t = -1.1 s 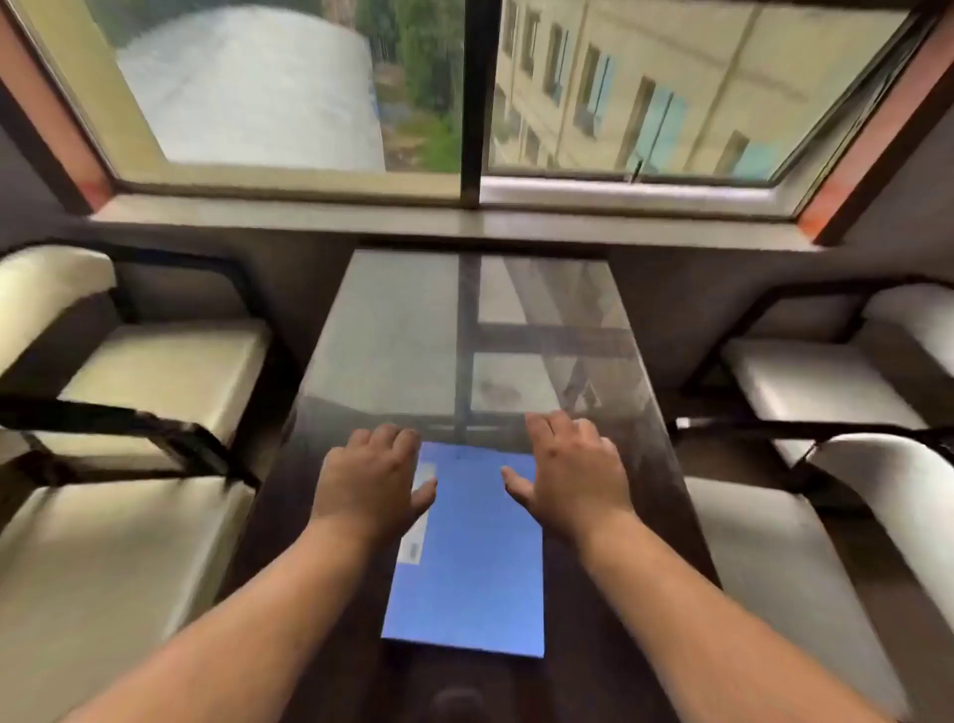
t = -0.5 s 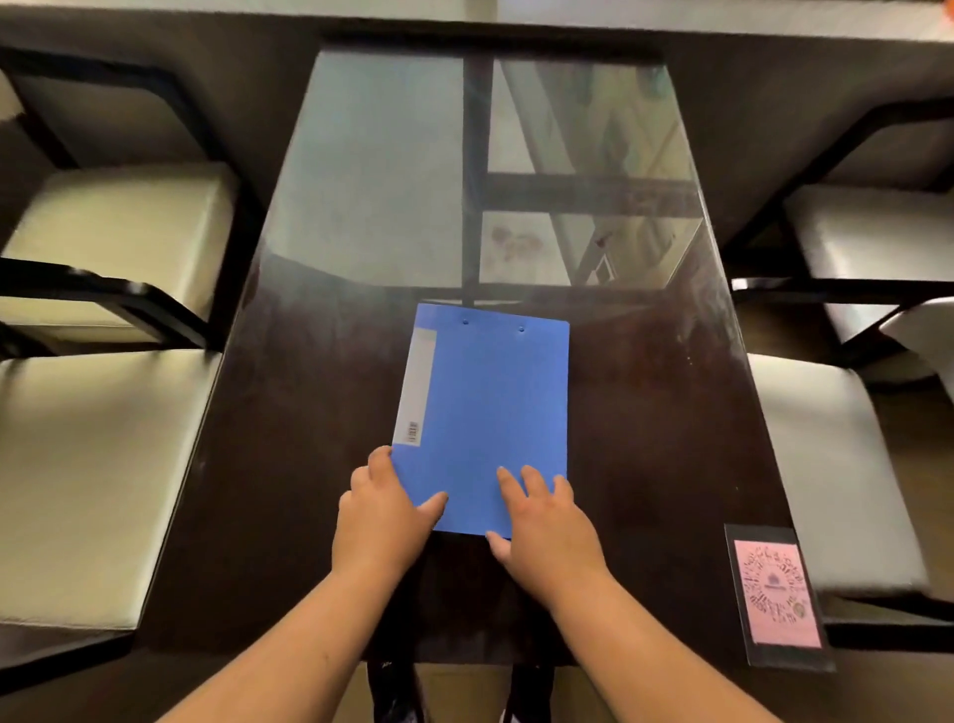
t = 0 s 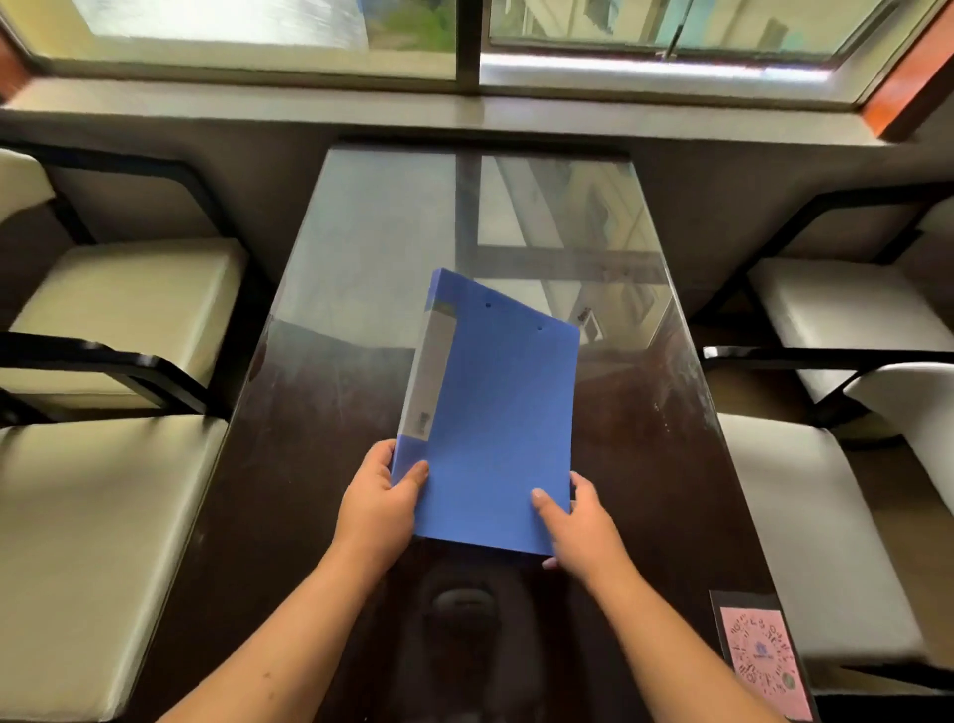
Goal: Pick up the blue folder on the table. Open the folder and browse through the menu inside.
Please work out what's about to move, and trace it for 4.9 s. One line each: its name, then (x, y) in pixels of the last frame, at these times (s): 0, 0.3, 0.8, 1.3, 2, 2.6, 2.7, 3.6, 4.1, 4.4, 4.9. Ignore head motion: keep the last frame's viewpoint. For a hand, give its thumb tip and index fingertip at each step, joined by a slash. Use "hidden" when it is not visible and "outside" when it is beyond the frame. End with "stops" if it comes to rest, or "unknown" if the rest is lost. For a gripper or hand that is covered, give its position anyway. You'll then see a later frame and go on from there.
blue folder with menu pages: (489, 417) (489, 297) (486, 286) (438, 278) (410, 277) (402, 266) (405, 266) (408, 247) (424, 225) (431, 233) (426, 241)
left hand: (421, 464)/(422, 452) (448, 394)/(365, 285) (452, 460)/(368, 311) (319, 376)/(342, 371) (397, 424)/(350, 514) (538, 399)/(504, 377) (505, 390)/(491, 394) (580, 389)/(529, 346) (420, 299)/(407, 309) (276, 345)/(260, 371) (358, 355)/(370, 342)
right hand: (535, 494)/(565, 473) (574, 373)/(576, 343) (606, 338)/(550, 338) (592, 372)/(586, 334) (616, 367)/(611, 336) (609, 352)/(581, 335) (614, 345)/(580, 331) (611, 327)/(577, 310) (633, 311)/(595, 305) (637, 319)/(602, 303) (635, 321)/(600, 305)

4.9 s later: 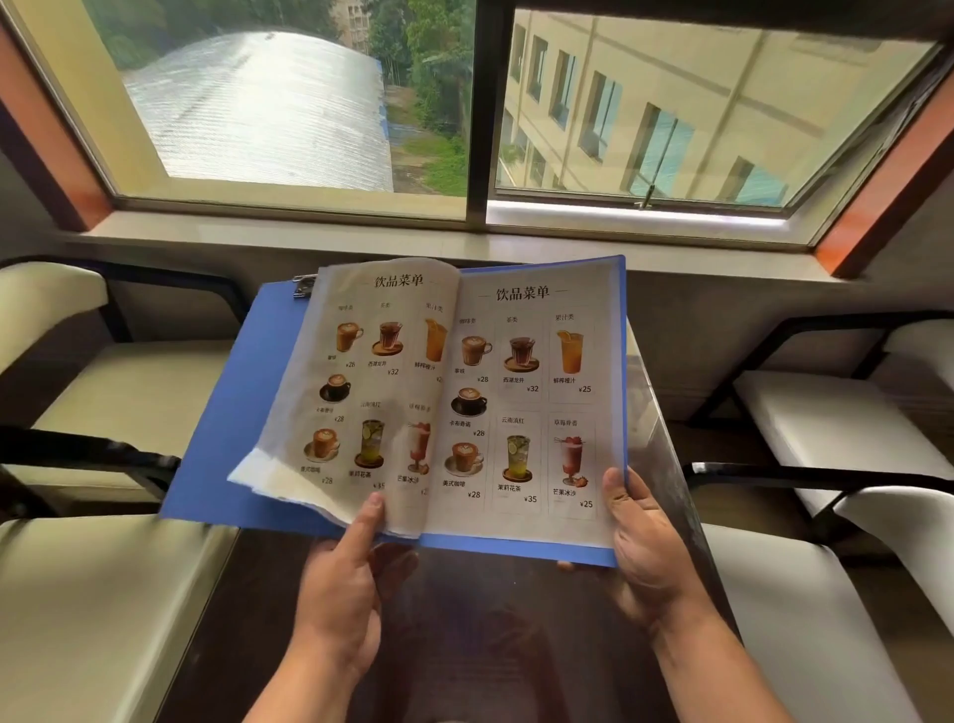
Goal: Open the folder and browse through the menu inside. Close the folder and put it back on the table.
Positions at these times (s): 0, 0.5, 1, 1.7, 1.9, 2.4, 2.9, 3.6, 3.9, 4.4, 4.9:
blue folder with menu pages: (437, 405) (422, 400) (422, 400) (504, 409) (497, 423) (499, 478) (490, 719) outside (503, 721) (593, 719) (611, 722)
left hand: (374, 497)/(384, 484) (347, 499)/(362, 484) (366, 508)/(380, 509) (423, 512)/(377, 467) (403, 492)/(390, 459) (410, 556)/(403, 539) outside outside outside outside outside
right hand: (608, 473)/(580, 455) (600, 465)/(573, 448) (603, 466)/(575, 449) (580, 493)/(573, 467) (620, 460)/(564, 457) (586, 540)/(569, 522) outside outside outside outside outside

